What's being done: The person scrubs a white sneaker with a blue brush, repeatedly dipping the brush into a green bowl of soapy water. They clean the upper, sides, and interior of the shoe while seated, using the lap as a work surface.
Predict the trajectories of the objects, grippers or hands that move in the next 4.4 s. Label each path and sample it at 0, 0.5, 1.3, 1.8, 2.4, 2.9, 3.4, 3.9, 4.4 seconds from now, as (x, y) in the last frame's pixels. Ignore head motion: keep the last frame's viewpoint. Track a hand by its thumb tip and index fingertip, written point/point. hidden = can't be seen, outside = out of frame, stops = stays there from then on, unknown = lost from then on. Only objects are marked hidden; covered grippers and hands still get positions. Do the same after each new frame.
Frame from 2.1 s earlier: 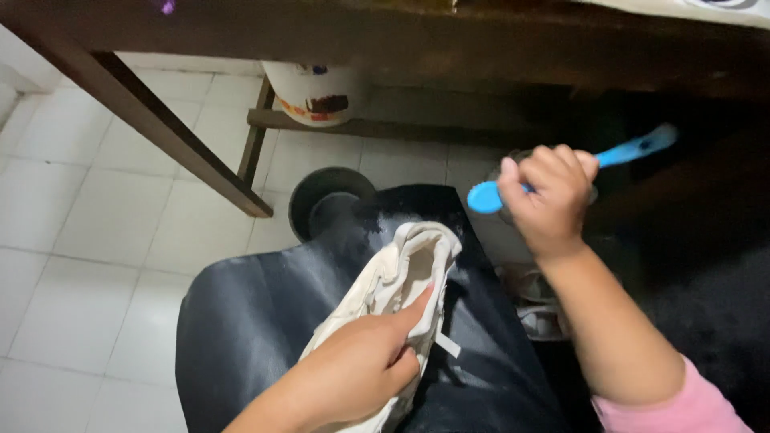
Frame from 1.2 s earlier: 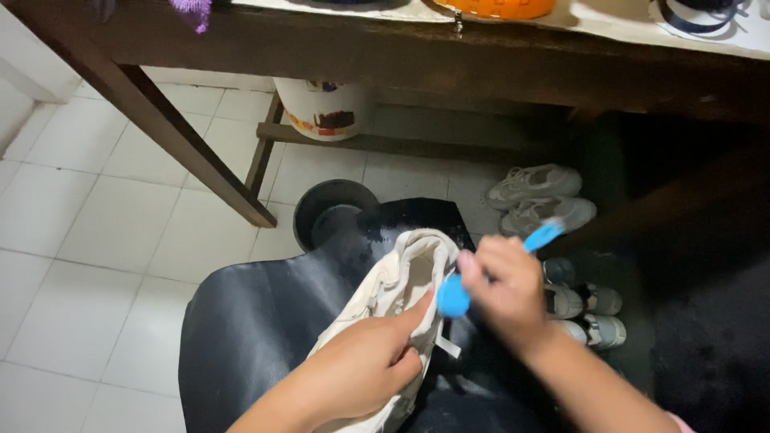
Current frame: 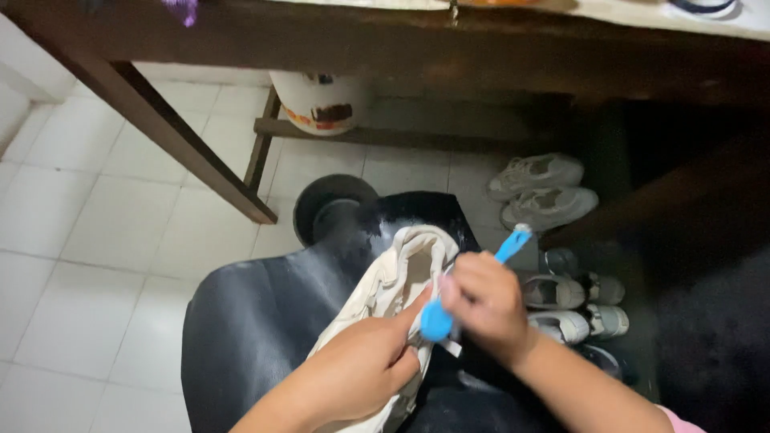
left hand: (415, 349)/(436, 285) (407, 350)/(435, 280) (403, 353)/(447, 296) (411, 352)/(439, 283) (418, 361)/(448, 292) (419, 364)/(450, 296) (409, 345)/(444, 288) (403, 201)/(467, 172) (384, 202)/(421, 191)
right hand: (442, 277)/(471, 301) (450, 267)/(472, 295) (434, 273)/(458, 298) (460, 246)/(484, 276) (471, 204)/(498, 237) (484, 209)/(512, 243) (501, 180)/(522, 211) outside outside

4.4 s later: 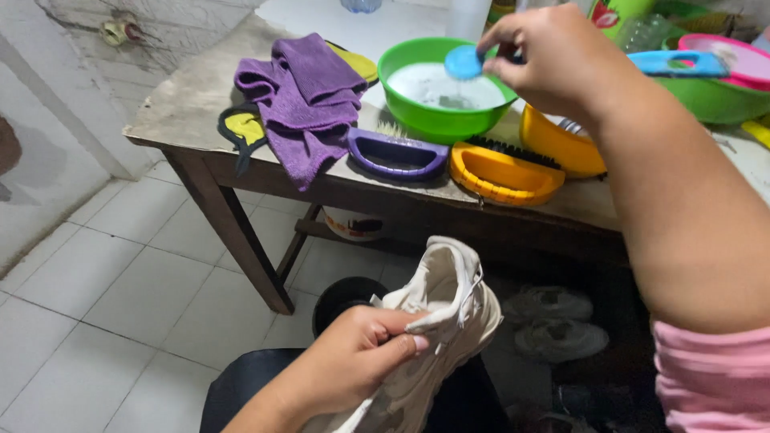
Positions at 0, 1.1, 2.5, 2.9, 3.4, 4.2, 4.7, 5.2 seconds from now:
left hand: (426, 339)/(453, 332) (449, 432)/(473, 398) (465, 425)/outside (467, 425)/outside (452, 418)/outside (446, 414)/(456, 406) (442, 408)/(465, 403) (440, 409)/(460, 421)
right hand: (486, 62)/(481, 52) (484, 373)/(505, 407) (489, 391)/(511, 422) (485, 409)/outside (490, 375)/(509, 410) (486, 377)/(503, 404) (474, 379)/(493, 407) (468, 399)/(482, 422)

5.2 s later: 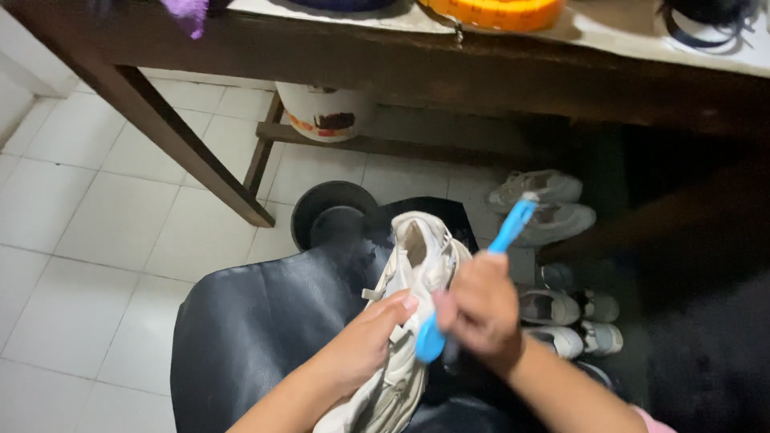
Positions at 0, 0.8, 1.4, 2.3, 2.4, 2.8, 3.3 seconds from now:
left hand: (414, 301)/(438, 311) (418, 316)/(408, 300) (420, 322)/(431, 268) (424, 335)/(434, 272) (419, 334)/(432, 276) (431, 348)/(450, 289) (363, 394)/(437, 340)
right hand: (442, 288)/(459, 310) (503, 227)/(523, 267) (426, 260)/(452, 293) (436, 259)/(464, 291) (460, 233)/(486, 270) (465, 239)/(491, 277) (511, 224)/(533, 258)

